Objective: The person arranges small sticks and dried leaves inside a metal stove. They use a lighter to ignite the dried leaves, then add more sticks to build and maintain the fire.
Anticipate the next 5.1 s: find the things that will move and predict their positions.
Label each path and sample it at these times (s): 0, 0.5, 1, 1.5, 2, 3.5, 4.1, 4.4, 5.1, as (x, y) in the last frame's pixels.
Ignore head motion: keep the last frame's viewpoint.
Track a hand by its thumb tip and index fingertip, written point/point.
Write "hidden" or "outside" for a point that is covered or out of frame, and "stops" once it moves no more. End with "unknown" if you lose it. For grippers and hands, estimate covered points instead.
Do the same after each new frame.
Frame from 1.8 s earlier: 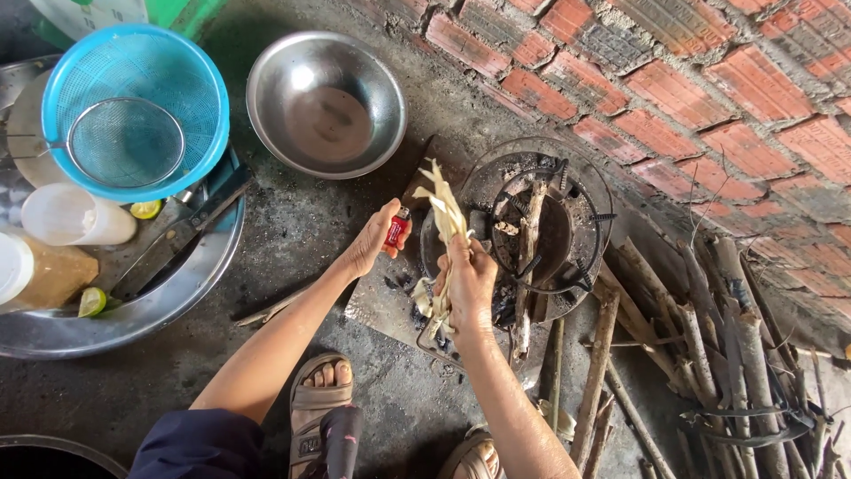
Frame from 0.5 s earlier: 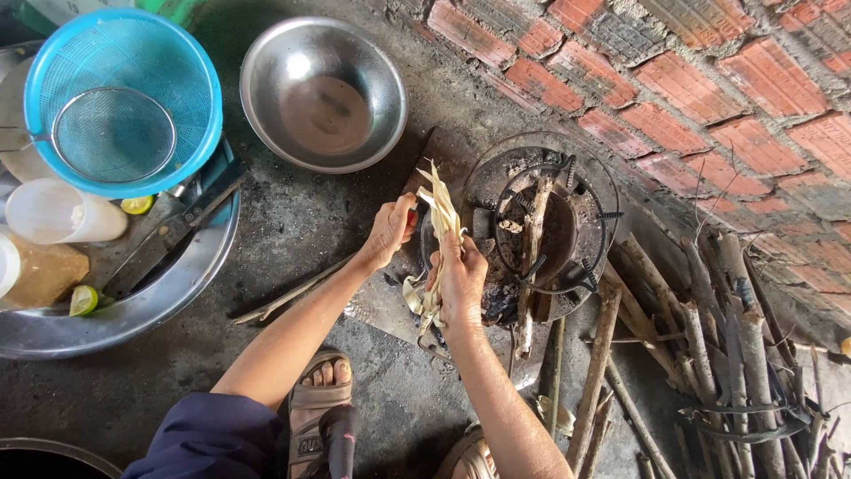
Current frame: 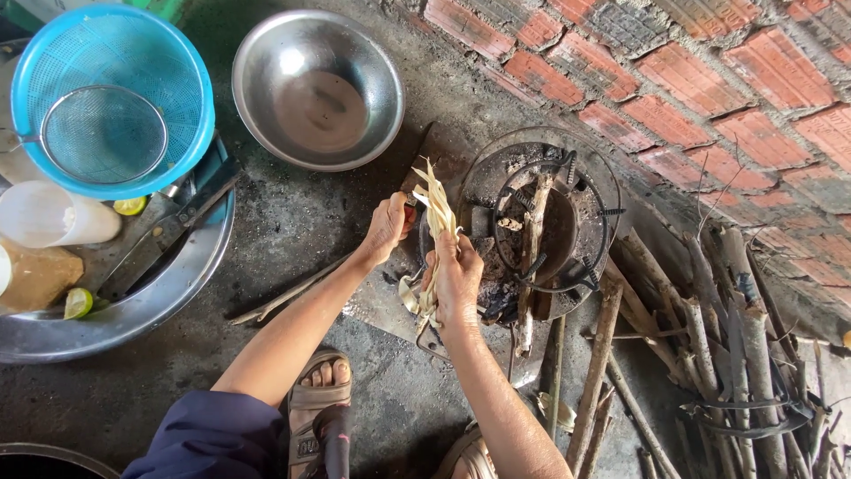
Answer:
red lighter: (408, 217) (409, 216) (409, 218) (401, 214) (397, 213) (391, 221) (401, 227) (430, 236) hidden
bundle of dried leaves: (440, 242) (441, 241) (441, 243) (440, 245) (440, 246) (454, 266) (499, 317) (523, 331) (513, 316)
left hand: (408, 198)/(412, 223) (409, 197)/(412, 222) (409, 198)/(413, 225) (392, 189)/(406, 222) (388, 188)/(404, 220) (382, 194)/(400, 228) (392, 200)/(409, 233) (419, 220)/(435, 242) (441, 234)/(450, 266)
right hand: (461, 234)/(449, 243) (451, 231)/(438, 243) (453, 231)/(441, 238) (451, 233)/(439, 238) (451, 234)/(440, 240) (462, 255)/(448, 258) (507, 313)/(494, 314) (524, 334)/(540, 322) (516, 321)/(508, 326)

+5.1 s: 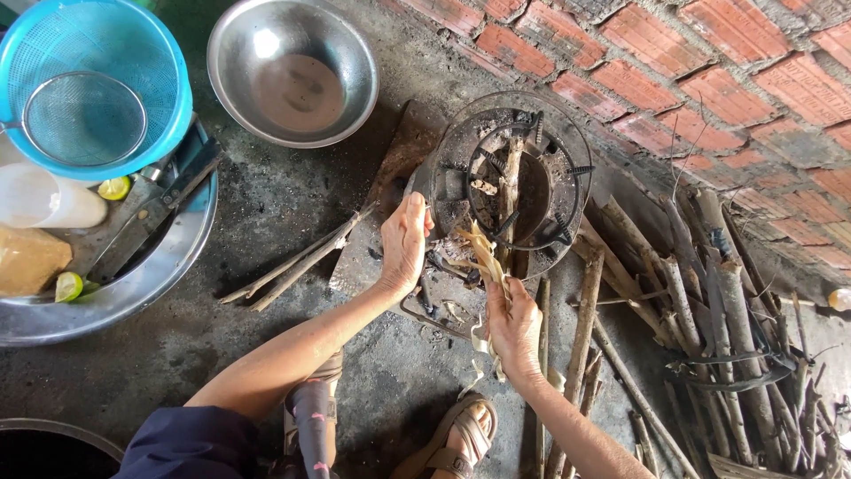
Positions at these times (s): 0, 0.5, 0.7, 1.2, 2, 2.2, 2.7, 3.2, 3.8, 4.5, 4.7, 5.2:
red lighter: hidden hidden hidden hidden (455, 246) (453, 252) (406, 253) (404, 240) (402, 227) (401, 216) stops
bundle of dried leaves: (493, 277) (497, 276) (497, 272) (496, 273) (496, 269) (496, 272) (474, 279) (436, 238) (428, 228) (421, 219) stops
left hand: (416, 195)/(428, 228) (436, 203)/(445, 226) (452, 210)/(461, 225) (455, 215)/(462, 232) (443, 224)/(452, 255) (443, 227)/(453, 260) (398, 228)/(408, 259) (402, 204)/(401, 236) (405, 227)/(397, 231) (396, 205)/(399, 224) (403, 214)/(397, 221) (405, 219)/(399, 222)
right hand: (496, 280)/(489, 288) (501, 280)/(492, 288) (501, 273)/(491, 284) (499, 272)/(491, 282) (503, 263)/(495, 277) (503, 273)/(492, 285) (481, 273)/(465, 298) (441, 231)/(428, 239) (435, 219)/(422, 225) (428, 208)/(415, 221) stops

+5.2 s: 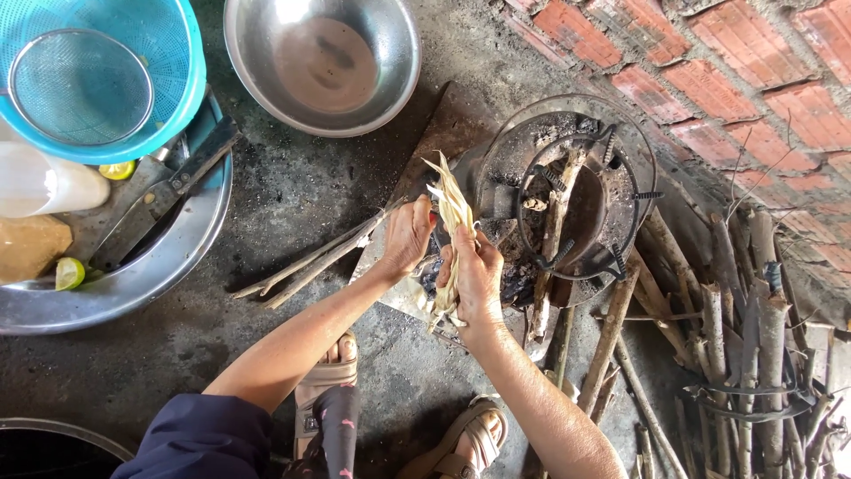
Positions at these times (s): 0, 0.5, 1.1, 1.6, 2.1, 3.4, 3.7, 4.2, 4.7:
bundle of dried leaves: (456, 232) (455, 227) (442, 194) (439, 188) stops
left hand: (433, 220)/(426, 222) (430, 212)/(427, 219) (422, 168)/(425, 198) (421, 179)/(421, 189) (419, 176)/(424, 186) (413, 167)/(424, 193) stops
right hand: (463, 224)/(447, 231) (463, 217)/(447, 227) (448, 192)/(437, 200) (444, 190)/(434, 198) (444, 187)/(431, 189) (444, 186)/(432, 190) (437, 192)/(426, 197) stops

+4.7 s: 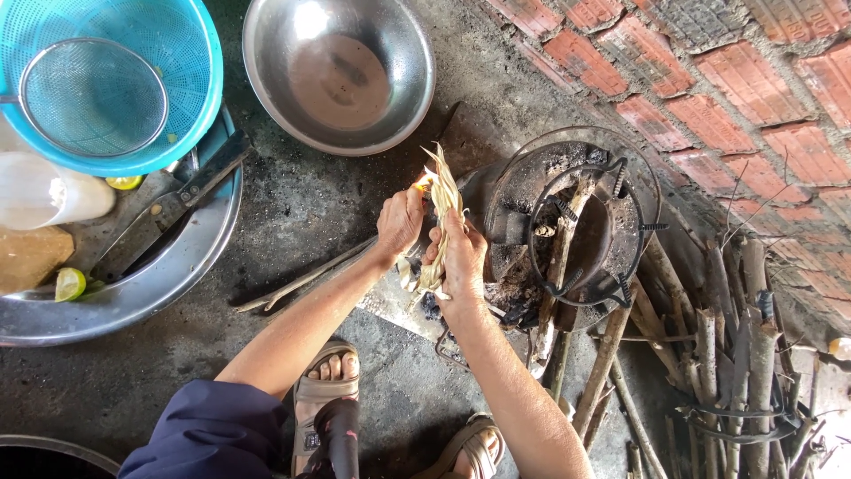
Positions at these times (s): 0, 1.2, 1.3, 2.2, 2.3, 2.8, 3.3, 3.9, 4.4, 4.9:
red lighter: hidden (366, 193) (363, 194) (373, 218) (377, 221) (398, 234) (434, 270) (489, 348) (482, 339) (481, 327)
bundle of dried leaves: (445, 216) (444, 233) (443, 237) (501, 320) (510, 333) (524, 341) (530, 326) (523, 303) (527, 297) (526, 284)
left hand: (418, 190)/(427, 210) (379, 180)/(385, 192) (380, 187)/(382, 192) (390, 222)/(393, 209) (392, 227)/(387, 209) (422, 239)/(383, 218) (451, 280)/(453, 267) (515, 361)/(506, 345) (512, 356)/(492, 341) (504, 343)/(499, 348)
right hand: (449, 215)/(435, 217) (448, 227)/(436, 228) (450, 230)/(438, 232) (505, 322)/(493, 330) (510, 338)/(496, 354) (528, 360)/(530, 349) (538, 326)/(522, 337) (533, 300)/(523, 305) (530, 292)/(518, 299) (524, 281)/(511, 293)

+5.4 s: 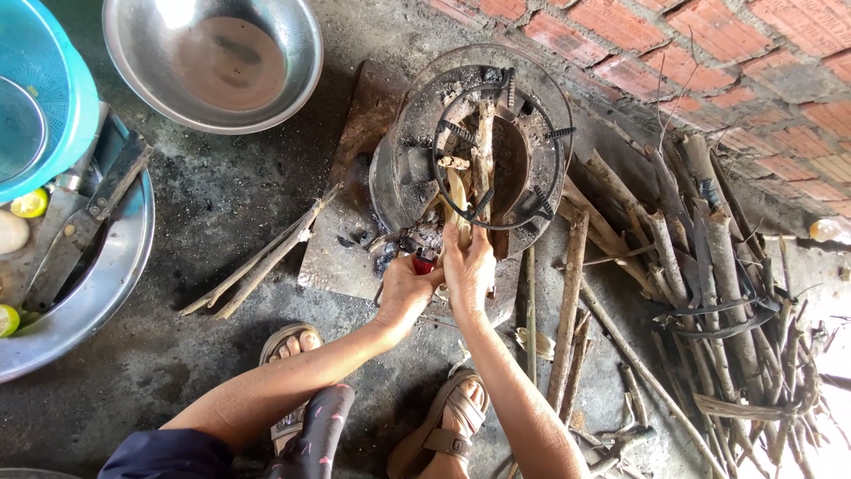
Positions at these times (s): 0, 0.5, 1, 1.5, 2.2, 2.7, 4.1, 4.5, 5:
red lighter: (423, 263) (420, 260) (420, 256) (422, 255) (422, 248) (416, 248) (416, 239) (416, 232) (417, 228)
long thin greenish stick: (531, 346) (531, 346) (531, 346) (531, 346) (531, 346) (535, 346) (536, 348) (520, 401) (500, 344)
left hand: (448, 273)/(443, 281) (447, 270)/(438, 276) (449, 259)/(434, 274) (448, 259)/(436, 256) (449, 253)/(438, 249) (445, 250)/(440, 261) (442, 244)/(437, 251) (442, 235)/(436, 245) (441, 231)/(430, 243)
right hand: (451, 228)/(460, 227) (450, 252)/(467, 235) (453, 266)/(467, 243) (483, 333)/(483, 306) (593, 394)/(582, 384) (528, 387)/(537, 379) (526, 400)/(531, 396) (519, 431)/(521, 417) (502, 423)/(505, 411)

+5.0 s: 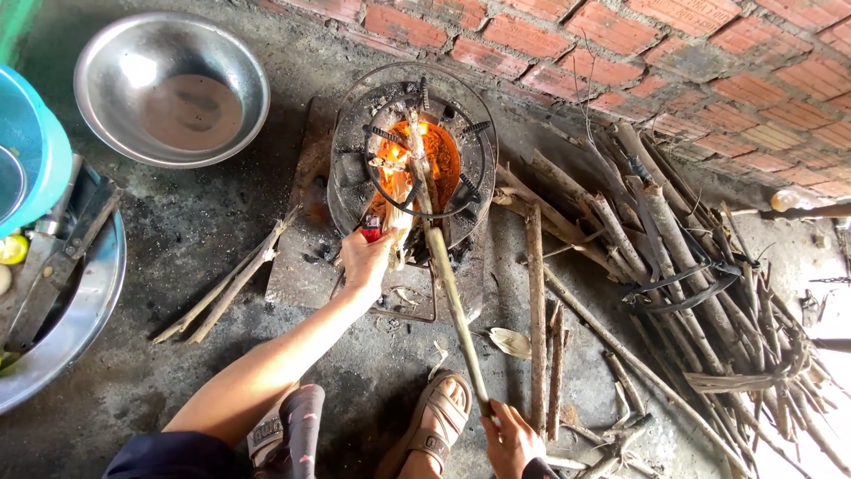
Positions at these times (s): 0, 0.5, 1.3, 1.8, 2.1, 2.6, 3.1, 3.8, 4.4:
red lighter: (371, 232) (370, 232) (369, 235) (368, 236) (368, 240) (365, 244) (360, 249) (346, 256) (215, 311)
long thin greenish stick: (461, 330) (449, 300) (430, 255) (425, 249) (424, 249) (421, 248) (423, 249) (419, 257) (420, 258)
left hand: (395, 233)/(385, 244) (395, 234)/(389, 243) (394, 237)/(388, 247) (393, 237)/(387, 249) (398, 241)/(392, 250) (396, 242)/(386, 254) (386, 249)/(380, 253) (372, 255)/(363, 252) (215, 314)/(202, 307)
right hand: (483, 417)/(486, 405) (477, 408)/(480, 396) (448, 340)/(450, 329) (442, 328)/(449, 315) (438, 332)/(444, 315) (432, 327)/(440, 312) (429, 322)/(442, 308) (423, 323)/(437, 307) (465, 327)/(465, 316)

